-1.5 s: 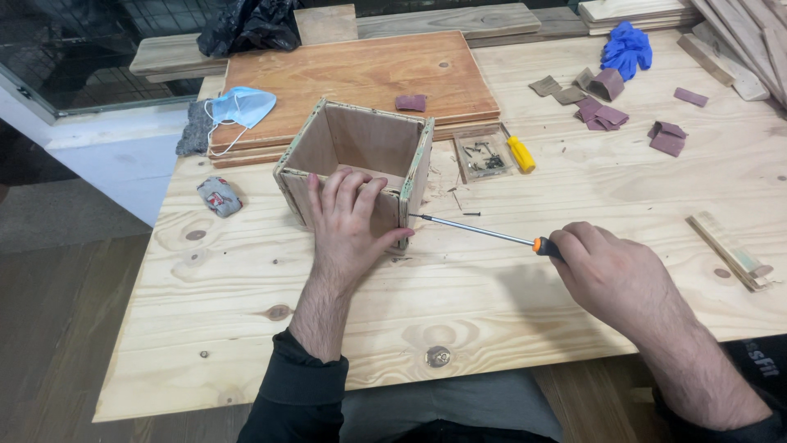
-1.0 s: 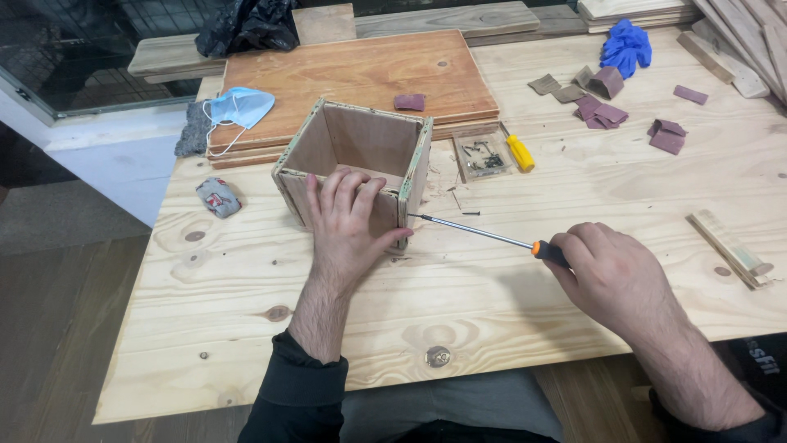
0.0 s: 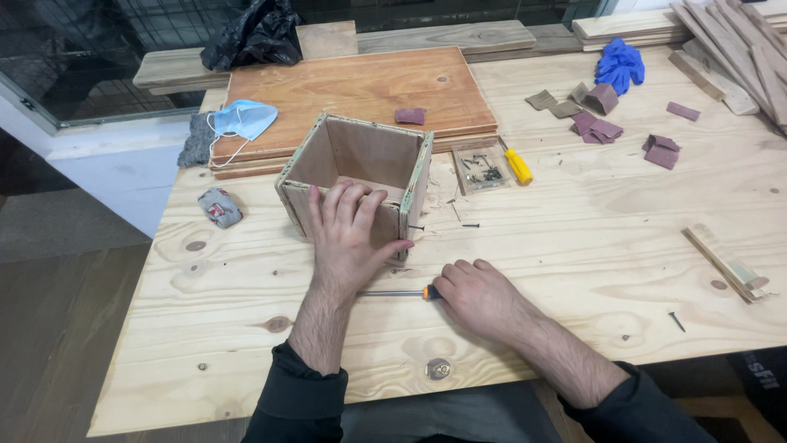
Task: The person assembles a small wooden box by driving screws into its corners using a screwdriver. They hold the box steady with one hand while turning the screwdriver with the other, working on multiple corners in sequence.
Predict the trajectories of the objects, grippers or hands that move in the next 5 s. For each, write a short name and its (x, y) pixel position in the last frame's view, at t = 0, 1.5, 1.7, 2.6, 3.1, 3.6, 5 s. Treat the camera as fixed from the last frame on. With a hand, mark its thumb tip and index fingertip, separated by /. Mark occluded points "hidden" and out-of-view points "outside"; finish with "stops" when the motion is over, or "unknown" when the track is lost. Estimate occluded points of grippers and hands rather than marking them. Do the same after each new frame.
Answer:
small black screw: (417, 228) (415, 225) (415, 225) (461, 210) (464, 216) hidden hidden
right hand: (442, 300)/(442, 283) (428, 227)/(427, 228) (425, 231)/(424, 226) (469, 209)/(471, 205) (472, 221)/(474, 212) (483, 219)/(484, 216) (458, 256)/(455, 252)

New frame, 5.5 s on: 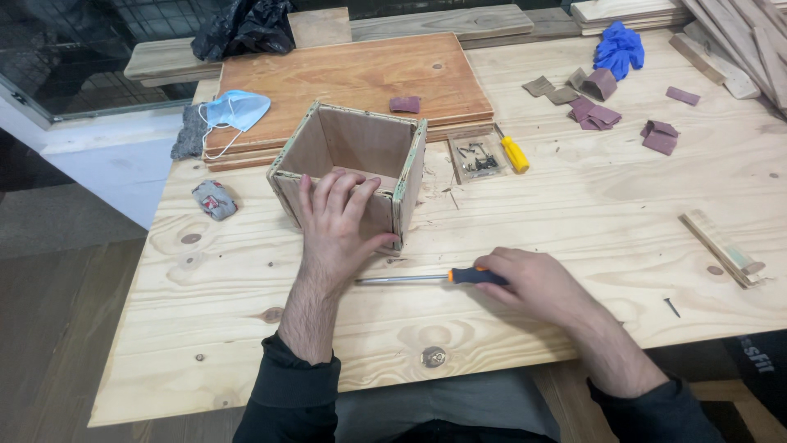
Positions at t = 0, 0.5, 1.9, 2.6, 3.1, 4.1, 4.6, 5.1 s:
black and orange screwdriver: (444, 277) (504, 247) stops
right hand: (481, 290)/(480, 269) (541, 269)/(539, 247) (538, 268)/(533, 249) (547, 271)/(542, 244) (543, 263)/(544, 242) (539, 263)/(543, 245) (535, 269)/(539, 245) (537, 264)/(536, 239)

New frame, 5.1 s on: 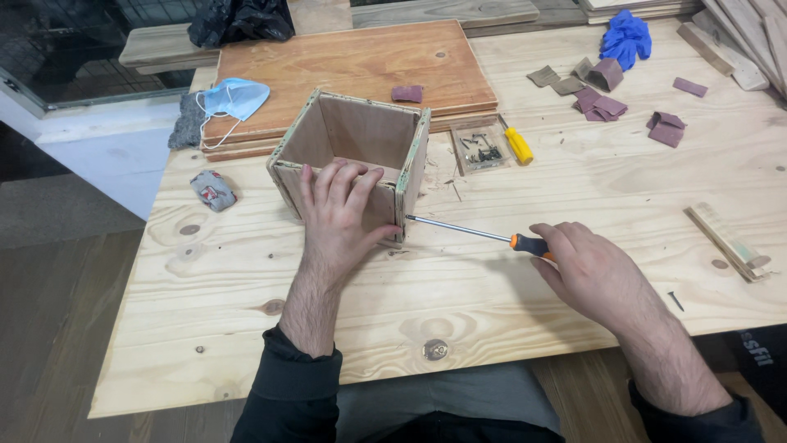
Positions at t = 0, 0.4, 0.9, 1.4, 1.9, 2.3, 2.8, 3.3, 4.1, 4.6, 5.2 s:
black and orange screwdriver: (507, 240) (507, 240) (507, 240) (507, 242) (507, 242) (508, 241) (508, 240) (509, 242) (470, 273) (423, 269) (435, 263)
right hand: (539, 257)/(539, 232) (536, 254)/(544, 236) (531, 253)/(537, 236) (532, 255)/(538, 241) (532, 255)/(537, 241) (534, 249)/(542, 241) (531, 248)/(541, 240) (527, 255)/(542, 244) (490, 282)/(491, 263) (434, 268)/(441, 248) (423, 217)/(425, 215)

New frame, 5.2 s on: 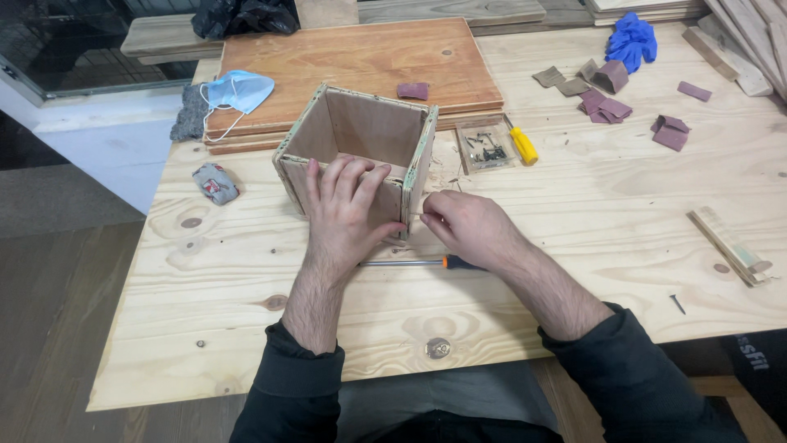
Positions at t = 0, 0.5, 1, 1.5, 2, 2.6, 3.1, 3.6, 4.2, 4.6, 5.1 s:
black and orange screwdriver: (439, 262) (439, 262) (439, 262) (486, 260) (503, 258) (502, 259) (502, 258) (502, 258) (502, 257) (503, 257) (505, 251)
right hand: (427, 215)/(429, 214) (496, 157)/(498, 153) (465, 247)/(468, 235) (521, 280)/(518, 262) (541, 279)/(539, 274) (539, 279)/(539, 266) (535, 280)/(542, 258) (530, 280)/(536, 259) (534, 279)/(541, 261) (534, 277)/(538, 262) (537, 269)/(540, 249)

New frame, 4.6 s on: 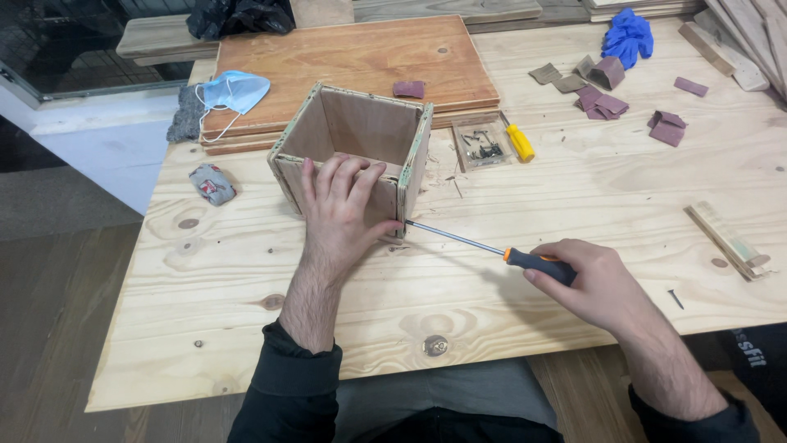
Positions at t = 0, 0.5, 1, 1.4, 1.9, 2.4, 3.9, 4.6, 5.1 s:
right hand: (532, 272)/(536, 256) (535, 264)/(537, 243) (530, 274)/(531, 243) (528, 265)/(536, 249) (530, 272)/(535, 247) (526, 262)/(536, 250) (534, 263)/(544, 277) (528, 272)/(535, 266) (537, 270)/(539, 252)

